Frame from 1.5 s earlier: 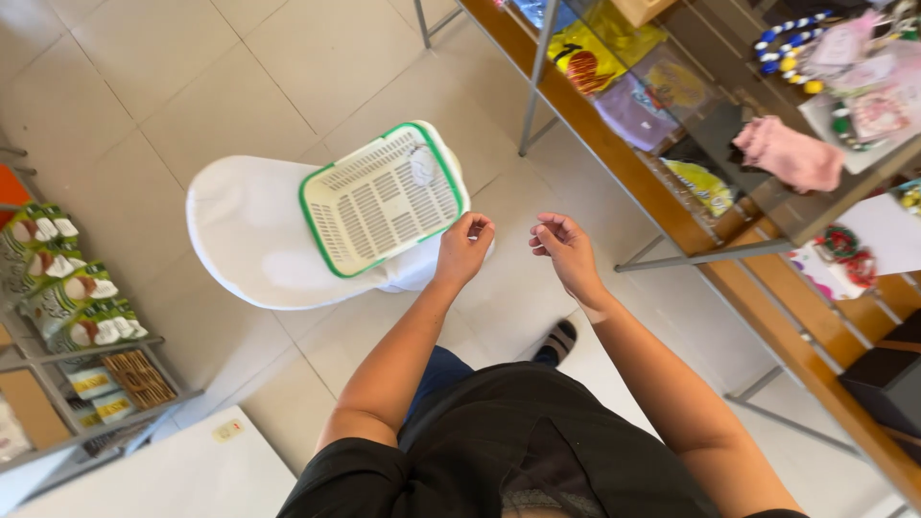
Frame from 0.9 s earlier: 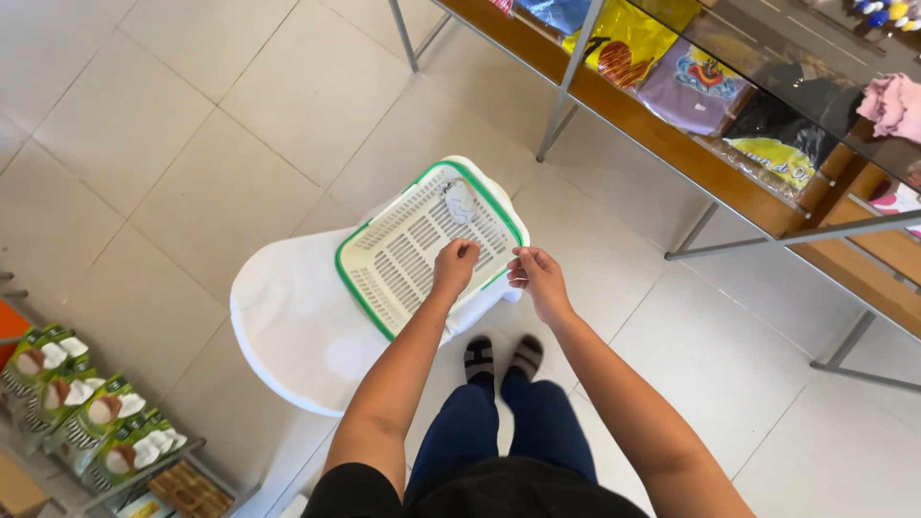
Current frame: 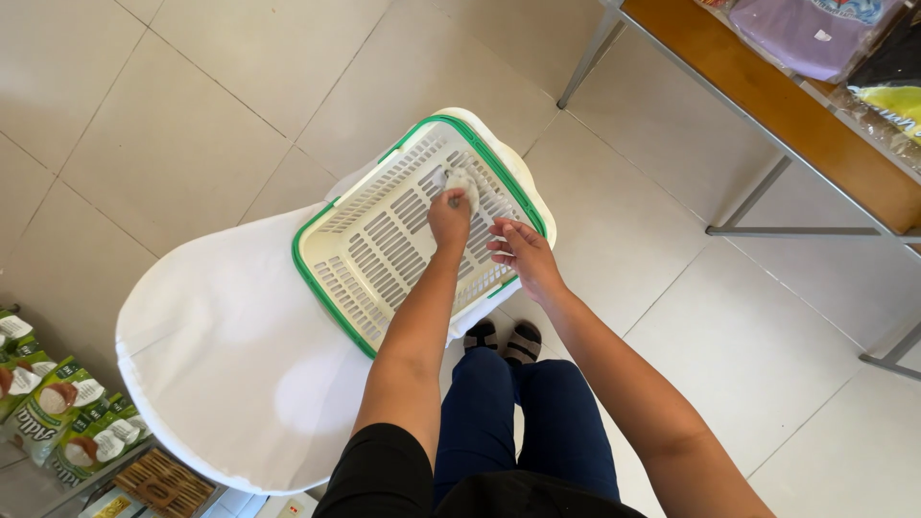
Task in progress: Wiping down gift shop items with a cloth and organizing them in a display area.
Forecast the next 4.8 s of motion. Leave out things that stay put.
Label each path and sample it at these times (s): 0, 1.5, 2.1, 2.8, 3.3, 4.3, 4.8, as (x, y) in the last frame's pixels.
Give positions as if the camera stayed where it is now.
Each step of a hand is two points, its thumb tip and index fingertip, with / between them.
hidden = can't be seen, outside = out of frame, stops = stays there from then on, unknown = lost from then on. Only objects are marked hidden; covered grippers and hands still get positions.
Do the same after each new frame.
white cloth: (460, 189) (782, 418) outside outside outside outside outside
left hand: (465, 199)/(462, 194) (790, 407)/(770, 366) outside outside outside outside outside
right hand: (507, 225)/(496, 220) (805, 387)/(799, 348) outside outside outside outside outside

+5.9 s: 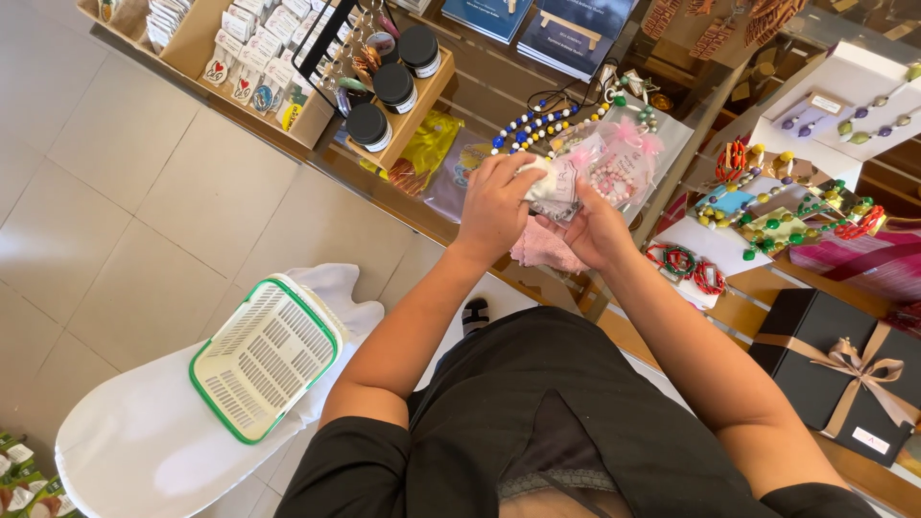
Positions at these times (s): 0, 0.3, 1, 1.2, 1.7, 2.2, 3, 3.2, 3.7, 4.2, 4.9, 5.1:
white cloth: (540, 178) (550, 173) (491, 198) (469, 204) (454, 199) (518, 196) (472, 212) (472, 218) (406, 178) (352, 184) (382, 191) (397, 191)
pink pouch with pale gray bracelet: (555, 187) (551, 201) (518, 221) (511, 224) (523, 203) (506, 234) (491, 192) (485, 173) (455, 164) (414, 150) (406, 165) (406, 165)
left hand: (525, 183)/(545, 173) (529, 175)/(554, 171) (494, 213)/(491, 196) (469, 210)/(465, 195) (450, 207)/(450, 188) (493, 193)/(516, 184) (484, 192)/(494, 177) (476, 204)/(485, 190) (397, 182)/(399, 168) (344, 188)/(345, 176) (374, 192)/(376, 181) (391, 193)/(393, 180)
right hand: (586, 179)/(560, 180) (563, 199)/(559, 182) (525, 209)/(523, 219) (520, 211)/(521, 221) (524, 205)/(534, 201) (503, 233)/(507, 218) (493, 185)/(498, 171) (490, 172)/(496, 166) (457, 163)/(469, 160) (414, 153)/(426, 155) (412, 175)/(421, 163) (470, 169)/(480, 159)

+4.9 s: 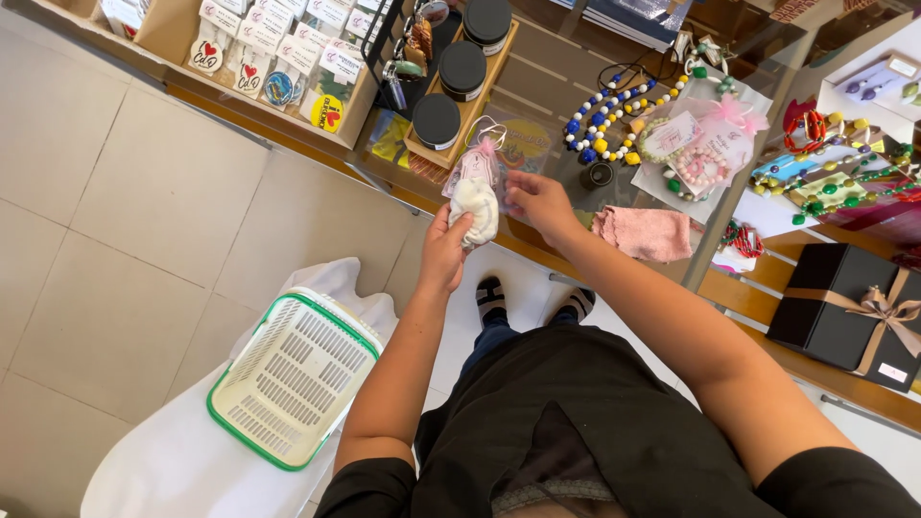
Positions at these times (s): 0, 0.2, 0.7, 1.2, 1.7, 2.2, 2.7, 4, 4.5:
white cloth: (475, 211) (498, 211) (569, 212) (621, 223) (742, 181) (754, 171) (715, 218) (586, 230) (487, 238)
pink pouch with green bracelet: (671, 135) (671, 135) (671, 135) (685, 127) (704, 156) (681, 186) (676, 175) (634, 234) (593, 192)
left hand: (468, 214)/(464, 199) (493, 215)/(488, 198) (564, 215)/(560, 199) (618, 225)/(613, 209) (732, 193)/(751, 183) (739, 184)/(758, 167) (696, 216)/(721, 215) (591, 215)/(586, 199) (484, 244)/(472, 228)
right hand: (508, 190)/(511, 174) (580, 179)/(583, 166) (697, 140)/(703, 142) (704, 134)/(708, 136) (732, 163)/(717, 167) (688, 193)/(693, 177) (692, 190)/(700, 174) (666, 233)/(664, 208) (608, 195)/(607, 180)

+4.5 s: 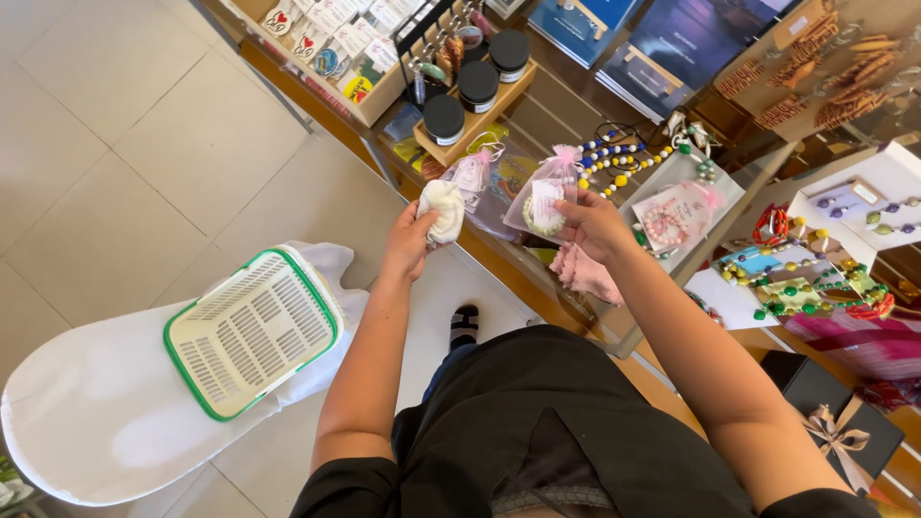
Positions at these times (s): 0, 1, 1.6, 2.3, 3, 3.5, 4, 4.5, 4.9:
white cloth: (442, 210) (455, 196) (529, 205) (575, 196) (615, 204) (602, 203) (595, 199) (647, 203) (654, 176)
pink pouch with green bracelet: (545, 199) (490, 184) (497, 195) stops
pink pouch with pink bracelet: (672, 219) (672, 219) (672, 219) (672, 219) (661, 225) (654, 227) (666, 208) (624, 191) (629, 212)
left hand: (436, 212)/(433, 198) (447, 193)/(452, 183) (522, 203)/(529, 194) (570, 194)/(569, 183) (610, 200)/(610, 189) (595, 203)/(598, 192) (589, 197)/(593, 184) (631, 205)/(658, 203) (628, 179)/(660, 170)
right hand: (555, 203)/(561, 192) (504, 186)/(520, 174) (612, 192)/(622, 184) (638, 181)/(638, 170) (702, 217)/(722, 228) (682, 223)/(703, 216) (678, 209)/(689, 208) (659, 192)/(654, 192) (659, 193)/(645, 190)

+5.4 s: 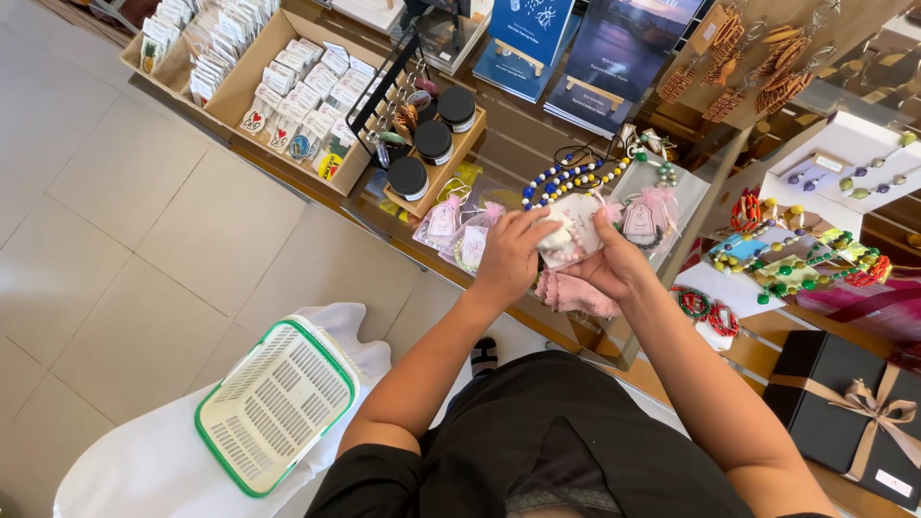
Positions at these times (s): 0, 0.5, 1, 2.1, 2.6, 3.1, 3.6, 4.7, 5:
white cloth: (555, 233) (497, 216) (529, 237) (404, 234) (408, 239) (410, 234) (428, 236) (578, 257) (596, 252)
pink pouch with green bracelet: (473, 242) (473, 242) (473, 242) (473, 242) (473, 242) (481, 241) (485, 235) (493, 247) (493, 247)
pink pouch with pink bracelet: (574, 230) (558, 237) (572, 258) (459, 212) (441, 205) stops
pink pouch with dark bracelet: (648, 217) (648, 217) (648, 217) (648, 217) (648, 217) (648, 217) (648, 217) (625, 212) (643, 218)
left hand: (532, 236)/(563, 225) (490, 222)/(489, 199) (527, 240)/(527, 222) (398, 239)/(391, 227) (402, 244)/(396, 230) (405, 239)/(400, 224) (422, 241)/(416, 226) (578, 261)/(573, 246) (594, 258)/(585, 239)
right hand: (599, 212)/(577, 214) (579, 234)/(573, 225) (573, 246)/(584, 229) (466, 210)/(475, 206) (453, 208)/(465, 194) (467, 248)/(467, 237) (487, 254)/(484, 237) (641, 219)/(647, 217) (671, 220)/(668, 220)

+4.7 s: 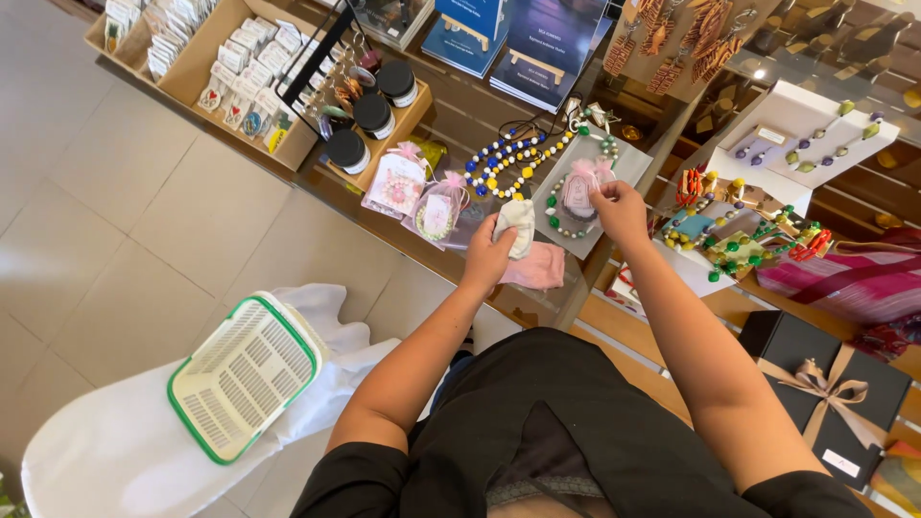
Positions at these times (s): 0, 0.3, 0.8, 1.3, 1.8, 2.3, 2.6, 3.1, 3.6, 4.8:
white cloth: (515, 227) (530, 222) (575, 236) (496, 251) (414, 227) (393, 221) (406, 227) (422, 223) (407, 226) (530, 226)
pink pouch with dark bracelet: (581, 191) (589, 193) (565, 201) (524, 229) (487, 229) (443, 203) (441, 201) (440, 187) (427, 172) (436, 176)
left hand: (513, 231)/(511, 217) (526, 227)/(521, 209) (558, 248)/(580, 239) (496, 245)/(493, 229) (406, 231)/(402, 216) (384, 224)/(382, 209) (398, 226)/(398, 212) (415, 222)/(416, 209) (401, 229)/(401, 214) (527, 228)/(524, 211)
right hand: (590, 195)/(597, 195) (604, 191)/(603, 192) (592, 199)/(586, 202) (531, 228)/(532, 224) (492, 232)/(501, 225) (448, 209)/(459, 206) (447, 210)/(467, 198) (449, 202)/(466, 185) (441, 183)/(454, 166) (606, 193)/(612, 197)

